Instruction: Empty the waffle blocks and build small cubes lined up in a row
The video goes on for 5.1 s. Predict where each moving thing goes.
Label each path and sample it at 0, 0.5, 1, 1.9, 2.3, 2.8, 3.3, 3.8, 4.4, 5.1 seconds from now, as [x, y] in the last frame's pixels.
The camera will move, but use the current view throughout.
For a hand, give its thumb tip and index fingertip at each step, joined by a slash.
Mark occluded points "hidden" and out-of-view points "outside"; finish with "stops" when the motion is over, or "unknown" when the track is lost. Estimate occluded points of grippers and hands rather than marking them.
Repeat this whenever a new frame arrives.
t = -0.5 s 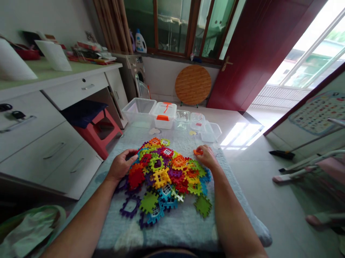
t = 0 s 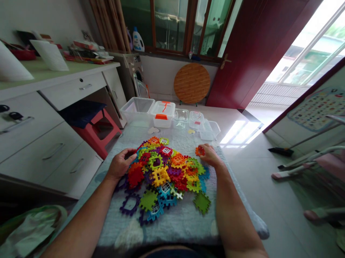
orange waffle block with window: [178, 161] [177, 160] [190, 146] [203, 150] [202, 151] [212, 148] stops
right hand: [202, 156]/[197, 150] [176, 167]/[177, 157] [191, 149]/[191, 142] [205, 154]/[202, 145] [205, 157]/[199, 147] [211, 153]/[211, 144] [207, 148]/[218, 144] [209, 149]/[217, 144] [208, 149]/[215, 145] [187, 172]/[186, 161]

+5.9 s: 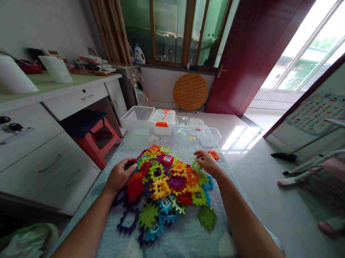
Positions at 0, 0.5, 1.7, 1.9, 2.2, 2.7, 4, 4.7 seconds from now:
solid green waffle block: [207, 217] [207, 217] [207, 217] [207, 217] [207, 217] [207, 219] [214, 175] [199, 160]
right hand: [197, 160]/[194, 156] [203, 165]/[200, 157] [204, 176]/[199, 172] [204, 169]/[201, 164] [206, 199]/[204, 190] [208, 224]/[209, 204] [215, 181]/[211, 170] [200, 168]/[197, 158]

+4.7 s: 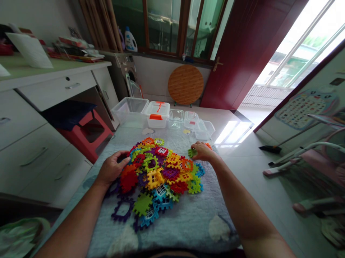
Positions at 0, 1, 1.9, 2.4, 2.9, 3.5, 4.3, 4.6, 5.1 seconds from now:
left hand: [130, 158]/[129, 154] [130, 158]/[129, 154] [130, 158]/[130, 154] [130, 157]/[129, 154] [135, 149]/[133, 144] [160, 145]/[159, 145] [136, 148]/[135, 147] [128, 153]/[128, 153] [129, 157]/[129, 154]
right hand: [193, 159]/[191, 150] [196, 153]/[193, 145] [194, 153]/[192, 145] [185, 162]/[182, 152] [182, 168]/[177, 167] [183, 162]/[180, 161] [186, 165]/[183, 159] [189, 158]/[185, 155] [179, 162]/[176, 163]

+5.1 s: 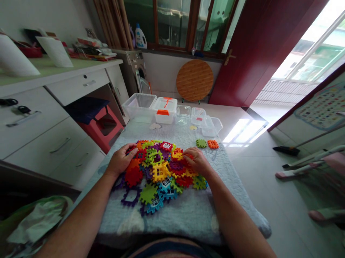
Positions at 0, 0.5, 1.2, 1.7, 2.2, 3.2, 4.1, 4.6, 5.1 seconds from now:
yellow open-frame waffle block: hidden hidden hidden [184, 147] [185, 155] [190, 140] [190, 142] stops
right hand: [184, 157]/[182, 157] [189, 153]/[188, 152] [168, 177]/[162, 163] [183, 153]/[184, 143] [185, 162]/[182, 150] [192, 146]/[189, 133] [194, 134]/[194, 125] [189, 147]/[186, 137] [202, 148]/[198, 137]

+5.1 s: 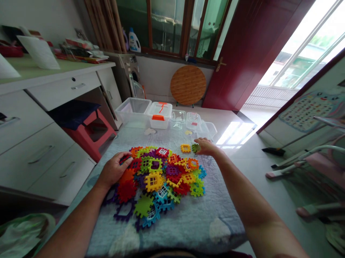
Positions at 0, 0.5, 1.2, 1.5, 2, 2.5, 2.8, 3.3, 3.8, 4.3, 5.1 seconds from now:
yellow waffle block with window: [154, 182] [154, 182] [154, 182] [154, 182] [159, 174] [183, 163] [175, 163] [175, 163] [175, 163] [175, 163] hidden
right hand: [198, 154]/[194, 143] [198, 153]/[193, 145] [185, 152]/[184, 146] [173, 162]/[169, 150] [162, 181]/[160, 168] [183, 167]/[181, 156] [192, 168]/[188, 157] [189, 166]/[195, 167] [187, 163]/[188, 161] [181, 165]/[176, 159] [193, 161]/[192, 153]

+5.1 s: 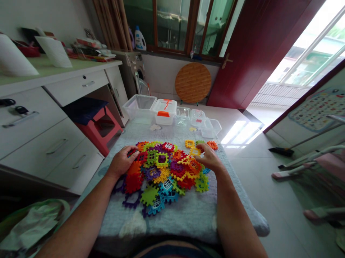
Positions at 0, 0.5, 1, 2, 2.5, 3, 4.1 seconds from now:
orange open-frame waffle block: [197, 160] [197, 160] [197, 160] [197, 160] [203, 155] [212, 143] hidden
right hand: [196, 156]/[196, 148] [190, 157]/[190, 149] [193, 168]/[193, 159] [198, 158]/[199, 154] [201, 159]/[199, 152] [214, 148]/[209, 141] [205, 152]/[199, 142]

